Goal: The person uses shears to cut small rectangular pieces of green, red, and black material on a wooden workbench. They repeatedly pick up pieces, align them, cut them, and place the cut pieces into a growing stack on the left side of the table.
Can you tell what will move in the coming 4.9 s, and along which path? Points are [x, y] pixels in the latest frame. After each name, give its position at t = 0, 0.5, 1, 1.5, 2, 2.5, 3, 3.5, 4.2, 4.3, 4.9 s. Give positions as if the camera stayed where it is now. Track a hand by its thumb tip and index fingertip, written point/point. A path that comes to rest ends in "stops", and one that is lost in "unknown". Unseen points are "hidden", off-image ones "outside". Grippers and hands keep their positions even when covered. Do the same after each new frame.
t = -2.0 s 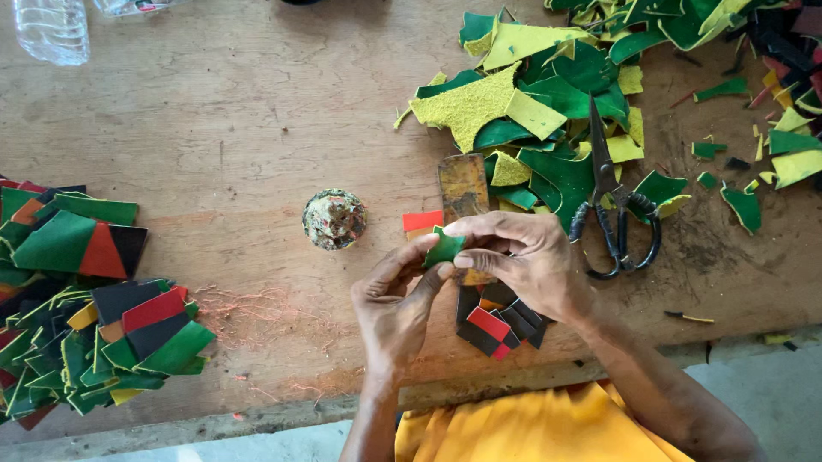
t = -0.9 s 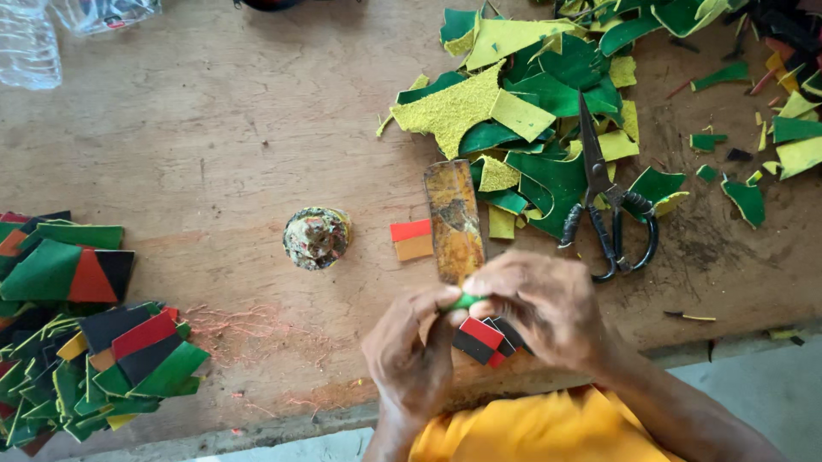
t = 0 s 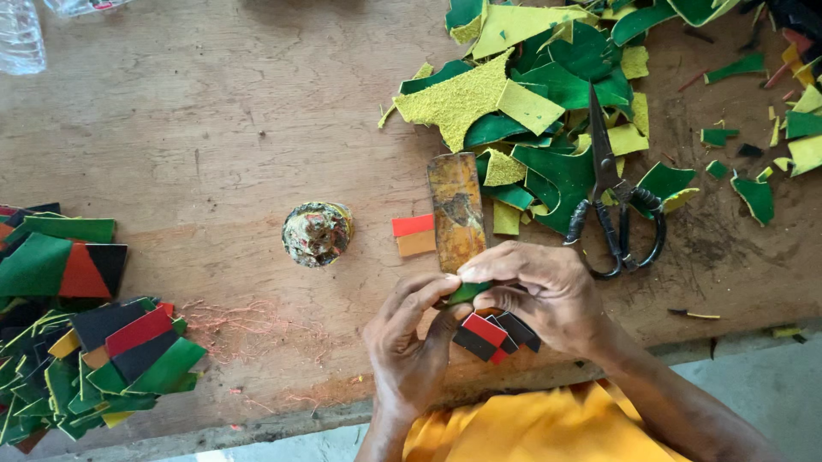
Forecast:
small green leather piece: [467, 291] [463, 305] [432, 255] [423, 252] [420, 269] [367, 286] [361, 271] [366, 278] [360, 274] stops
red and orange leather piece: [415, 235] [415, 235] [415, 235] [415, 235] [388, 269] [364, 260] [344, 254] [327, 266] [337, 272] stops
crusty yellow glue can: [316, 234] [316, 234] [316, 234] [316, 234] [316, 234] [315, 190] [349, 130] stops
stained rectangular template plate: [457, 213] [457, 213] [457, 213] [457, 213] [457, 213] [457, 213] [457, 213] [457, 213] [457, 213] [495, 205] [528, 234]
left hand: [466, 308]/[453, 279] [465, 308]/[456, 299] [434, 274]/[411, 248] [401, 251]/[391, 239] [411, 259]/[393, 242] [353, 270]/[347, 257] [338, 300]/[324, 249] [334, 291]/[333, 253] [471, 243]/[431, 195] [485, 229]/[442, 181] [497, 228]/[488, 194]
right hand: [480, 303]/[473, 279] [475, 303]/[471, 292] [444, 259]/[431, 237] [456, 245]/[405, 208] [419, 258]/[393, 211] [321, 230]/[317, 162] [364, 277]/[347, 237] [362, 303]/[340, 259] [513, 293]/[507, 271] [508, 294]/[511, 274] [536, 196]/[535, 181]

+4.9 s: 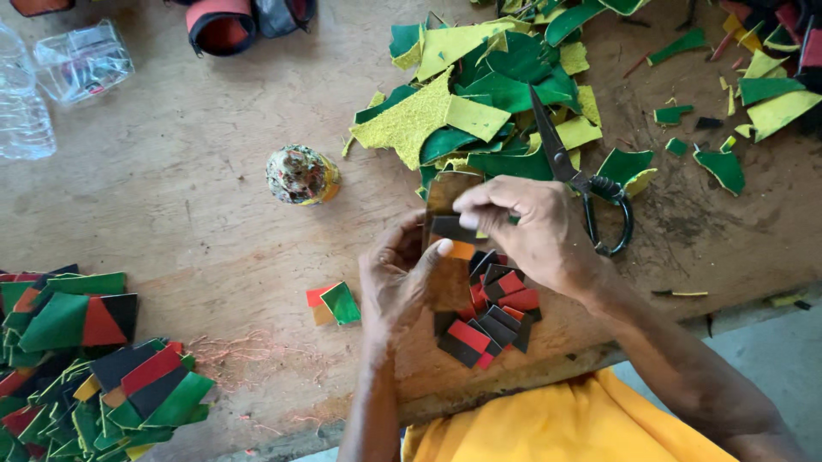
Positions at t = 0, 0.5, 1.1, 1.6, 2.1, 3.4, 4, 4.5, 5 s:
stained rectangular template plate: [451, 250] [457, 236] [481, 230] [505, 253] [505, 253] [505, 253] [505, 253] [505, 253] [482, 226]
black and orange leather piece: [455, 236] [452, 228] [468, 220] [481, 189] [490, 175] [485, 176] [484, 176] [475, 225] [469, 226]
black shears: [573, 180] [573, 180] [559, 191] [577, 222] [519, 248] [517, 252] [519, 250] [588, 199] [591, 197]
left hand: [445, 246]/[435, 214] [438, 235]/[429, 210] [462, 227]/[443, 199] [467, 221]/[458, 212] [491, 201]/[474, 184] [493, 189]/[483, 158] [490, 187]/[478, 157] [441, 244]/[482, 219] [459, 227]/[448, 197]
right hand: [469, 212]/[465, 198] [480, 243]/[481, 211] [566, 249]/[597, 206] [572, 281]/[573, 249] [523, 300]/[511, 269] [510, 281]/[522, 268] [506, 278]/[525, 282] [594, 238]/[620, 206] [503, 236]/[511, 202]

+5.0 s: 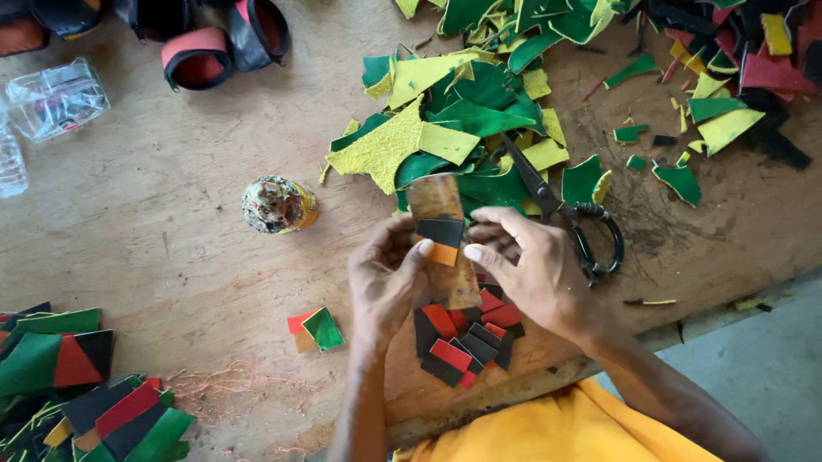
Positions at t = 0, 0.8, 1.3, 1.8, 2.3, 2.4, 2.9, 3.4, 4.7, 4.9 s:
stained rectangular template plate: [443, 241] [397, 233] [396, 227] [415, 231] [423, 236] [426, 234] [384, 231] [398, 234] [407, 244] [407, 242]
black and orange leather piece: [439, 240] [385, 233] [379, 230] [394, 233] [403, 237] [408, 235] [372, 232] [384, 235] [397, 238] [398, 232]
black shears: [551, 208] [546, 204] [527, 242] [515, 271] stops
green scrap with curled yellow edge: [586, 182] [586, 182] [586, 182] [586, 182] [568, 206] [542, 213] [567, 197] hidden hidden hidden
green trapezoid leather piece: hidden hidden hidden hidden hidden hidden hidden hidden [453, 154] [458, 193]
left hand: [430, 242]/[418, 213] [378, 233]/[376, 222] [369, 229]/[364, 217] [386, 231]/[375, 215] [401, 235]/[390, 218] [405, 236]/[392, 218] [371, 229]/[357, 215] [383, 233]/[366, 215] [391, 236]/[382, 220] [390, 233]/[388, 221]
right hand: [471, 249]/[477, 215] [531, 218]/[555, 175] [535, 257]/[536, 224] [555, 243]/[542, 229] [571, 203]/[577, 168] [551, 214]/[555, 181] [580, 180]/[591, 163] [525, 206]/[533, 150] [489, 159]/[483, 130] [495, 184]/[486, 168]

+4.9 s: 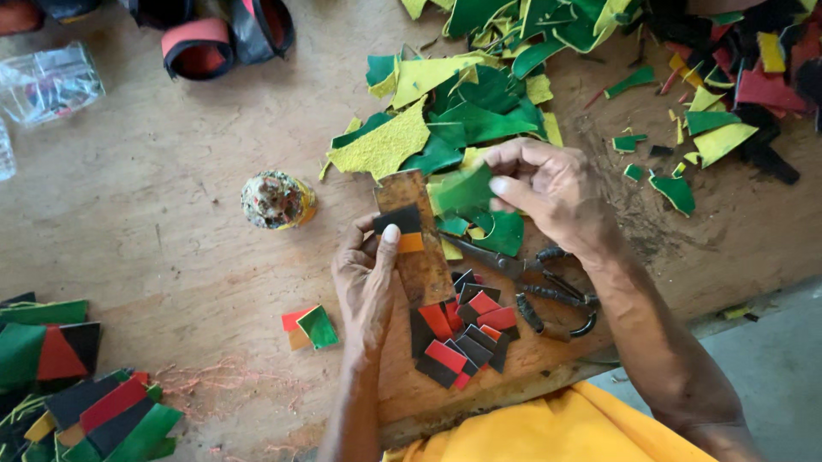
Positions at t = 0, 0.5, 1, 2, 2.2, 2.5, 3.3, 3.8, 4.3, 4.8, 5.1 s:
stained rectangular template plate: [414, 239] [430, 240] [434, 246] [426, 255] [428, 256] [432, 254] [427, 253] [423, 249] [415, 250] [392, 261] [392, 261]
black and orange leather piece: [401, 230] [415, 233] [421, 239] [408, 253] [409, 252] [414, 252] [408, 251] [406, 247] [405, 245] [331, 328] [326, 335]
green trapezoid leather piece: [462, 191] [455, 223] [454, 225] [442, 238] [443, 238] [447, 236] [443, 235] [440, 231] [443, 219] [383, 290] [337, 335]
left hand: [393, 230]/[390, 218] [416, 244]/[402, 217] [427, 254]/[414, 221] [429, 247]/[417, 230] [430, 248]/[416, 232] [424, 241]/[421, 231] [426, 245]/[415, 229] [422, 242]/[412, 228] [403, 240]/[380, 221] [314, 333]/[300, 322] [309, 339]/[296, 328]
right hand: [499, 184]/[490, 168] [453, 212]/[455, 194] [450, 215]/[452, 194] [455, 222]/[450, 205] [456, 236]/[451, 215] [456, 231]/[455, 210] [479, 197]/[462, 191] [492, 187]/[480, 180] [446, 215]/[447, 195] [396, 285]/[366, 273] [342, 330]/[319, 300]

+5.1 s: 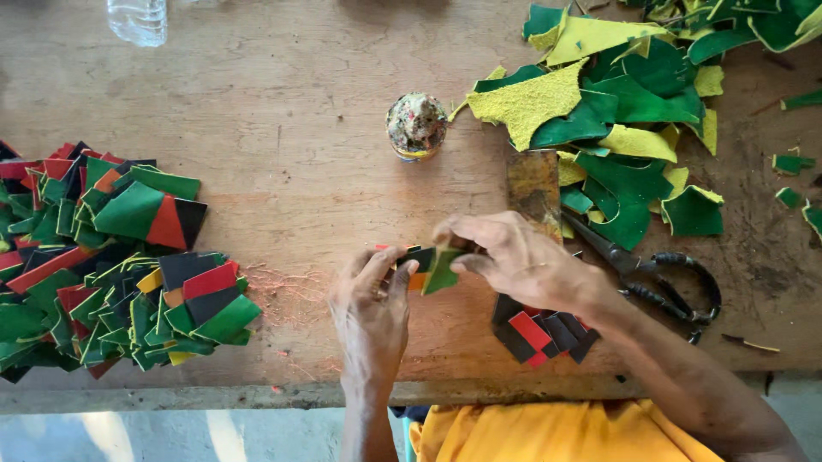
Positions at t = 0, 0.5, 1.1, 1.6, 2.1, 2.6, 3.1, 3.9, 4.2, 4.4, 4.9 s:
stained rectangular template plate: [534, 199] [534, 199] [542, 204] [507, 202] [526, 189] [538, 194] [565, 203] [584, 194] [579, 193] [579, 196] [549, 196]
black and orange leather piece: [416, 268] [390, 262] stops
green trapezoid leather piece: [442, 268] [409, 249] [424, 256] stops
red and black leather piece: [523, 336] [523, 336] [523, 336] [523, 336] [521, 332] [541, 207] [550, 198] [544, 195] [541, 196] [540, 199] [510, 201]
left hand: [412, 264]/[403, 251] [412, 268]/[392, 233] [522, 273]/[510, 248] [510, 231]/[480, 175] [502, 198]/[498, 191] [509, 201]/[504, 184] [541, 207]/[531, 177] [554, 196]/[550, 165] [551, 195]/[548, 164] [555, 200]/[547, 171] [525, 200]/[515, 192]
right hand: [448, 265]/[433, 229] [429, 276]/[418, 253] [551, 205]/[573, 173] [536, 278]/[533, 261] [540, 302]/[524, 267] [576, 214]/[593, 206] [601, 188]/[606, 185] [605, 171]/[598, 154] [614, 166]/[600, 153] [592, 189]/[592, 165] outside

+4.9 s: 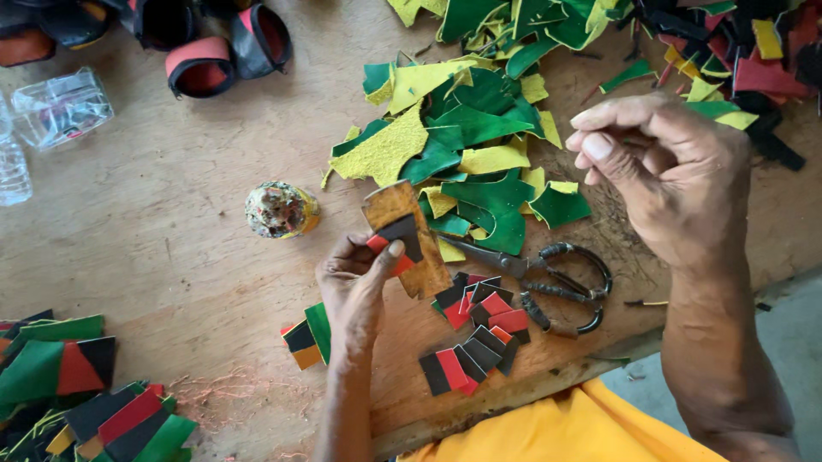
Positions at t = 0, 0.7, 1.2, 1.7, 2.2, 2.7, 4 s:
stained rectangular template plate: [406, 240] [397, 242] [379, 238] [380, 239] [377, 238] [376, 242] [401, 241]
red and black leather piece: [396, 244] [386, 245] [369, 243] [368, 243] [366, 244] [366, 247] [389, 244]
yellow leather strip: [493, 159] [493, 159] [493, 159] [493, 159] [493, 148] [433, 183] hidden
green scrap with folded yellow flap: [439, 201] [439, 201] [439, 201] [439, 201] [439, 201] hidden [460, 152]
left hand: [395, 246]/[385, 241] [382, 245]/[371, 237] [364, 240]/[350, 230] [365, 240]/[352, 229] [361, 241]/[349, 230] [359, 242]/[348, 234] [387, 242]/[377, 228]
right hand: [591, 136]/[591, 121] [523, 214]/[520, 194] [464, 219]/[451, 205] [488, 206]/[486, 167] [456, 188]/[459, 185] [472, 169]/[476, 168] [466, 190]/[472, 131]

